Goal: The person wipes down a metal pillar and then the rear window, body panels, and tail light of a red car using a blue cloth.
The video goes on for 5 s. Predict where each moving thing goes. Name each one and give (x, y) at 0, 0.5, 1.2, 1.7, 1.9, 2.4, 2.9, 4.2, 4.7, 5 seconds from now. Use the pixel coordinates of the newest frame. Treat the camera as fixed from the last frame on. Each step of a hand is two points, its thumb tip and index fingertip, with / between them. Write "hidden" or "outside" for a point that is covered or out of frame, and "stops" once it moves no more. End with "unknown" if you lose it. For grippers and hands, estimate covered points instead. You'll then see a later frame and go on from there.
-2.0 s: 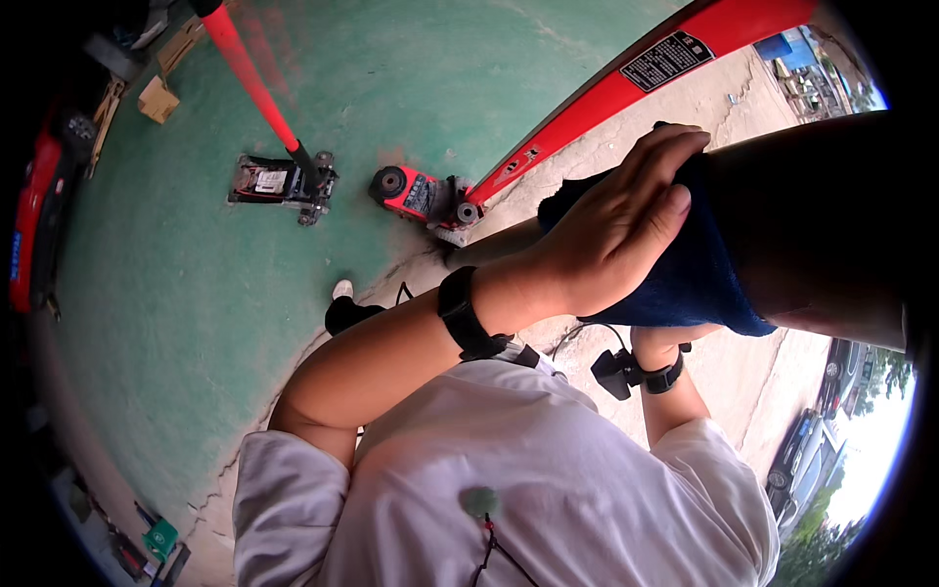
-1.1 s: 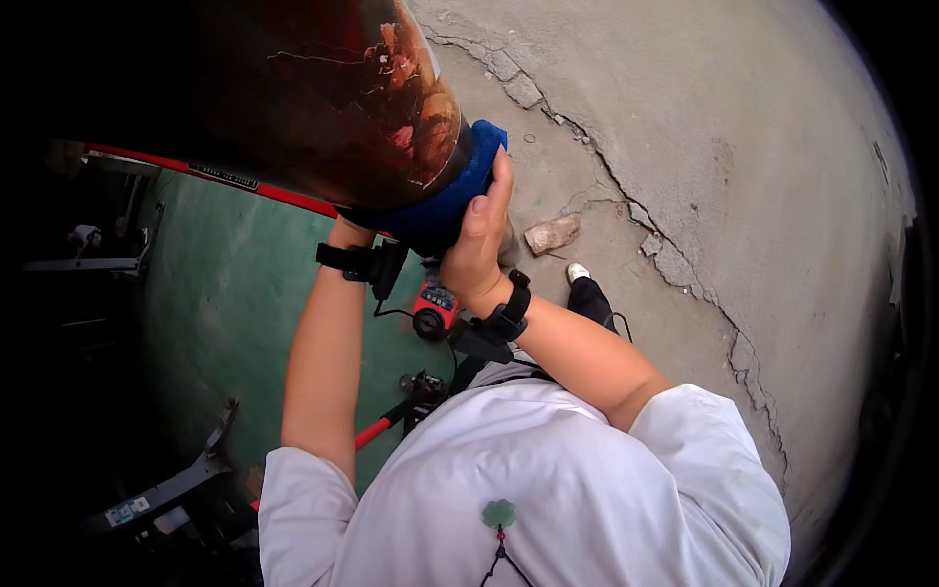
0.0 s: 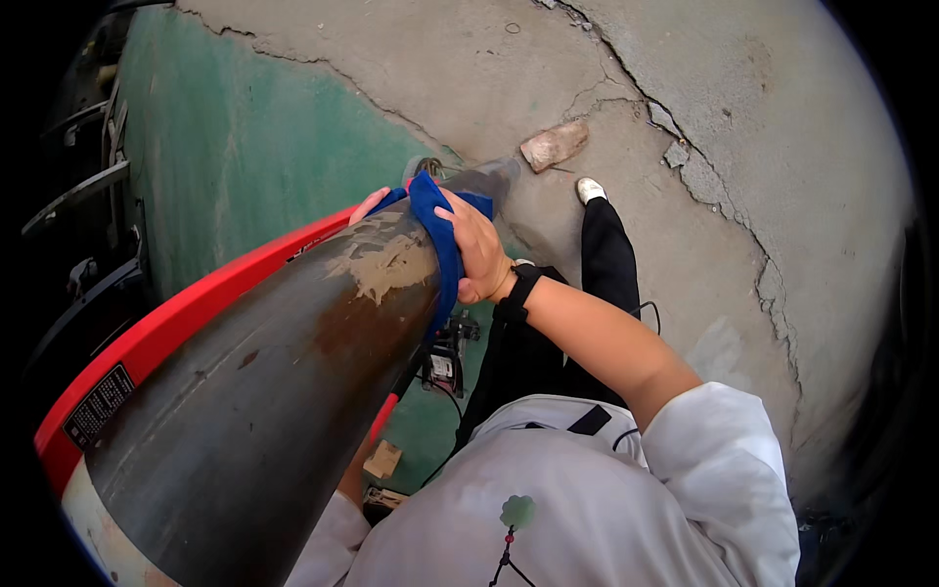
blue cloth: (440, 242) (471, 209) (416, 281) (170, 529) (194, 470) (406, 333) hidden hidden (428, 266) (449, 245)
left hand: (377, 231)/(384, 204) (405, 256)/(413, 235) (344, 418)/(300, 384) (143, 571)/(88, 508) (144, 548)/(92, 478) (376, 345)/(292, 314) unknown
right hand: (453, 277)/(434, 206) (481, 239)/(471, 185) (440, 388)/(403, 330) unknown

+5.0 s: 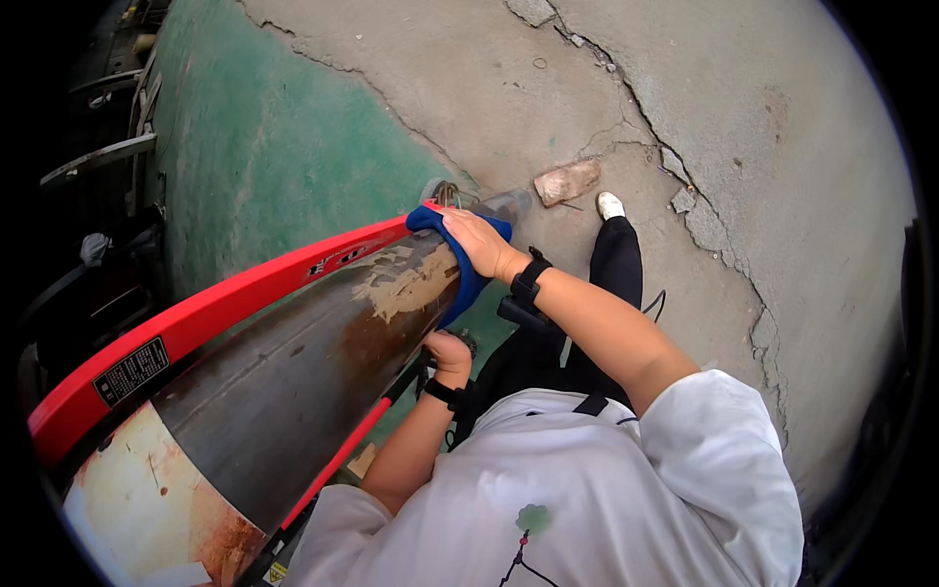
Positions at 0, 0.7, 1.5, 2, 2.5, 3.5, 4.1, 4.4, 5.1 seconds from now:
blue cloth: (462, 264) (517, 211) (443, 247) (137, 534) outside (155, 563) (336, 354) (437, 238) hidden
left hand: (415, 315)/(416, 296) (465, 288)/(460, 281) (289, 372)/(271, 351) (157, 512)/(115, 471) unknown
right hand: (451, 215)/(431, 210) (500, 189)/(492, 192) (448, 337)/(419, 260) unknown

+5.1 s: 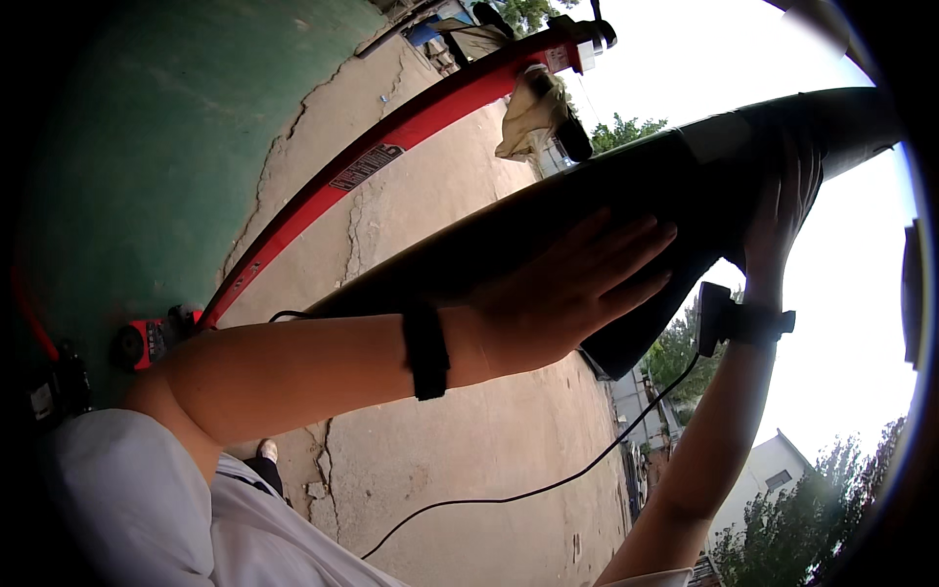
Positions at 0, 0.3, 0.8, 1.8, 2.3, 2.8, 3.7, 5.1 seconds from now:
blue cloth: (690, 235) (758, 215) (606, 266) (303, 351) (331, 344) (376, 333) (370, 339) (490, 289)
left hand: (603, 297)/(669, 263) (686, 250)/(738, 226) (454, 318)/(504, 290) (272, 355)/(273, 317) unknown
right hand: (771, 167)/(776, 128) (807, 145)/(802, 121) (696, 194)/(700, 157) (310, 360)/(305, 337) unknown

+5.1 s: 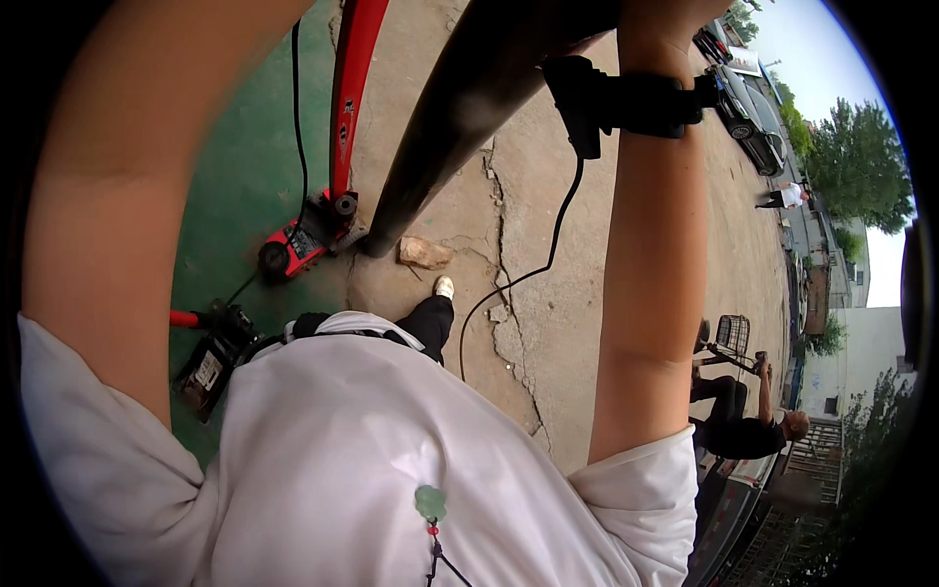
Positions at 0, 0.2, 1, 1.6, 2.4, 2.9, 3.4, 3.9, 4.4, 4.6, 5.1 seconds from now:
blue cloth: (580, 18) (542, 16) (483, 96) (550, 151) (525, 188) (485, 183) (521, 164) (565, 221) (533, 222) (533, 220) (526, 259)
right hand: outside outside (482, 112)/(557, 83) (651, 97)/(738, 114) (534, 214)/(565, 179) (523, 203)/(502, 166) (562, 153)/(580, 120) (629, 163)/(647, 139) (577, 137)/(554, 117) (573, 147)/(549, 128) (590, 274)/(582, 244)

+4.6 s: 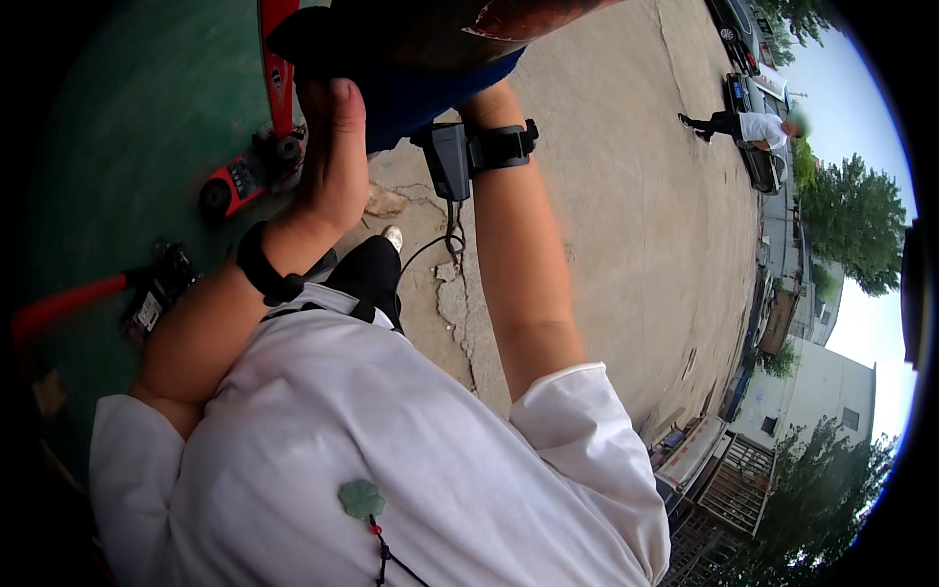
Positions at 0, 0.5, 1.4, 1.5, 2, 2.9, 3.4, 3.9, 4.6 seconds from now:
blue cloth: (403, 95) (384, 148) (416, 208) (415, 206) (394, 234) (410, 209) (392, 234) (387, 217) (393, 226)
left hand: (359, 94)/(363, 64) (430, 28)/(461, 25) (407, 254)/(393, 196) (405, 244)/(391, 192) (397, 151)/(419, 136) (390, 190)/(390, 165) (395, 229)/(366, 222) (360, 206)/(370, 187) (388, 191)/(395, 185)
right hand: outside (463, 176)/(479, 141) (502, 147)/(475, 137) (501, 147)/(475, 136) (470, 248)/(451, 207) (463, 200)/(443, 188) (415, 169)/(396, 186) (442, 195)/(423, 196) (408, 223)/(415, 209)

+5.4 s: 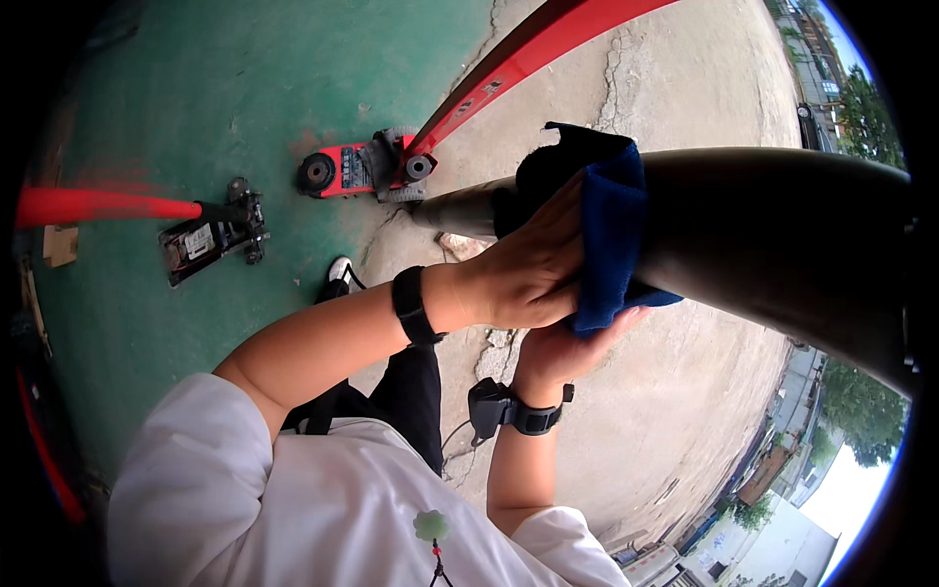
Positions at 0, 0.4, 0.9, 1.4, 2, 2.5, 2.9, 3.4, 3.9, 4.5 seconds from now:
blue cloth: (602, 220) hidden hidden (893, 346) (576, 200) (515, 210) (835, 215) (601, 206) (481, 212) (442, 226)

